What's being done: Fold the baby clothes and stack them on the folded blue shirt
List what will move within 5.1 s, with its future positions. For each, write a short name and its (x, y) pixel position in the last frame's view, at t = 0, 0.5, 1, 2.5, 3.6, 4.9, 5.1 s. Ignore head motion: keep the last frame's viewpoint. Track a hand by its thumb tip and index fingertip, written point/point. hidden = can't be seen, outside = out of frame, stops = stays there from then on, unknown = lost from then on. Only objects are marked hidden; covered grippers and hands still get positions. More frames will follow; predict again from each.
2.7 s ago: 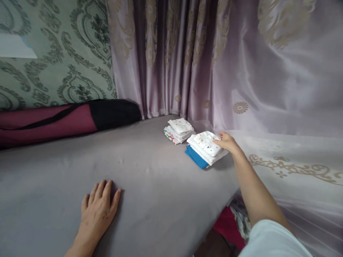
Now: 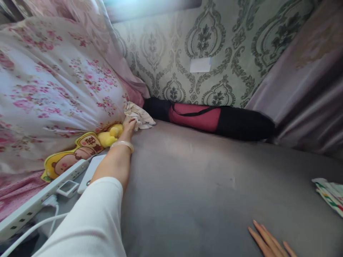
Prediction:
white baby shirt with blue trim and ties: (139, 116) (150, 125) (164, 137) (219, 194) (249, 214) (255, 186) (283, 183)

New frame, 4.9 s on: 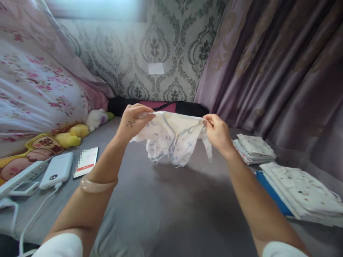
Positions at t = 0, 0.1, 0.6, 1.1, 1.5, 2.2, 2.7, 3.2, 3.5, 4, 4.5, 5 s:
white baby shirt with blue trim and ties: (173, 137) (176, 128) (173, 129) (174, 135) (181, 136) (184, 131) (187, 137) (179, 127) (180, 138) (180, 150) (174, 171) (175, 164)
left hand: (156, 116)/(153, 114) (148, 101)/(150, 101) (162, 114)/(160, 114) (167, 114)/(165, 114) (166, 112)/(164, 113) (163, 108)/(162, 109) (156, 108)/(156, 110) (157, 108)/(156, 108) (156, 110)/(157, 109) (147, 118)/(147, 115) (159, 139)/(156, 142) (160, 138)/(159, 139)
right hand: (203, 121)/(203, 120) (208, 111)/(205, 111) (200, 124)/(201, 123) (199, 123)/(198, 124) (202, 122)/(201, 122) (205, 111)/(205, 112) (210, 113)/(208, 116) (209, 109)/(207, 109) (210, 112)/(209, 111) (223, 129)/(218, 127) (194, 142)/(195, 143) (191, 140)/(190, 141)

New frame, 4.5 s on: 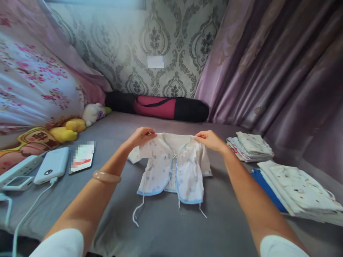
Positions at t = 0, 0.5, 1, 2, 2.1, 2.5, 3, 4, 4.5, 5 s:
white baby shirt with blue trim and ties: (173, 167) (173, 161) (173, 158) (172, 154) (172, 154) (172, 155) (172, 154) (174, 154) (173, 152) (173, 152)
left hand: (157, 135)/(155, 138) (159, 134)/(158, 135) (160, 133)/(159, 134) (137, 143)/(134, 145) (138, 144)/(134, 145) (138, 143)/(136, 145) (133, 130)/(133, 129) (168, 166)/(167, 163) (168, 161)/(169, 161) (172, 157)/(172, 159)
right hand: (193, 138)/(194, 140) (190, 137)/(189, 138) (188, 136)/(188, 137) (201, 160)/(203, 157) (202, 167)/(201, 159) (204, 160)/(204, 159) (215, 142)/(216, 139) (211, 144)/(208, 141) (175, 161)/(177, 158) (179, 154)/(176, 157)

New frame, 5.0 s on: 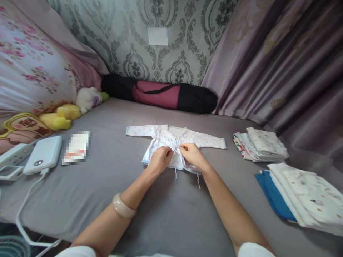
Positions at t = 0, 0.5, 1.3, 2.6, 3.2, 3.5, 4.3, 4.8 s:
white baby shirt with blue trim and ties: (174, 146) (174, 147) (171, 150) (173, 148) (175, 149) (175, 150) (181, 150) (177, 149)
left hand: (172, 152)/(173, 154) (169, 160)/(172, 163) (145, 148)/(148, 150) (156, 144)/(155, 146) (179, 138)/(178, 139) (179, 138)/(179, 138) (196, 114)/(195, 125) (184, 130)/(183, 126)
right hand: (181, 150)/(177, 152) (175, 155)/(173, 160) (171, 137)/(171, 138) (222, 141)/(222, 139) (219, 145)/(221, 146) (220, 145)/(221, 146) (197, 127)/(196, 125) (197, 131)/(192, 129)

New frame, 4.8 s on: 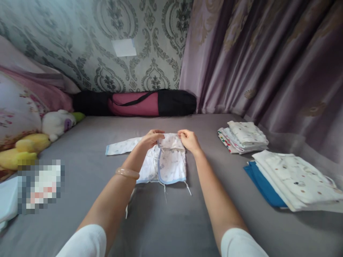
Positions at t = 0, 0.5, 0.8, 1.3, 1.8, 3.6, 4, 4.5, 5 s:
white baby shirt with blue trim and ties: (163, 158) (163, 159) (164, 160) (157, 158) (154, 158) (158, 161) stops
left hand: (166, 137)/(165, 133) (157, 138)/(160, 133) (155, 138)/(157, 133) (118, 146)/(114, 144) (111, 148)/(106, 152) (165, 146)/(164, 141) (145, 147)/(149, 140) (147, 144)/(151, 136) (150, 148)/(149, 140)
right hand: (181, 136)/(175, 134) (172, 144)/(178, 137) (174, 141)/(179, 134) (165, 140)/(170, 133) (148, 142)/(154, 134) (161, 132)/(159, 137) (165, 138)/(164, 138) (157, 140)/(154, 132) (165, 143)/(167, 134)

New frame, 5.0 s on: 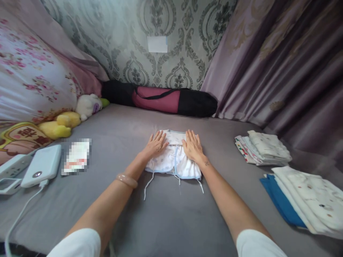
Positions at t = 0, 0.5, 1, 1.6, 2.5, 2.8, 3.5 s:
white baby shirt with blue trim and ties: (174, 154) (176, 153) (177, 154) (178, 167) (178, 149) stops
left hand: (168, 142)/(166, 134) (153, 154)/(147, 155) (154, 162)/(151, 159) (149, 185)/(157, 167) (159, 136)/(156, 130) (179, 151)/(176, 142) (159, 145)/(159, 138)
right hand: (183, 140)/(185, 131) (202, 157)/(204, 163) (201, 170)/(200, 169) (212, 187)/(203, 182) (202, 143)/(201, 138) (180, 153)/(178, 144) (198, 152)/(198, 144)

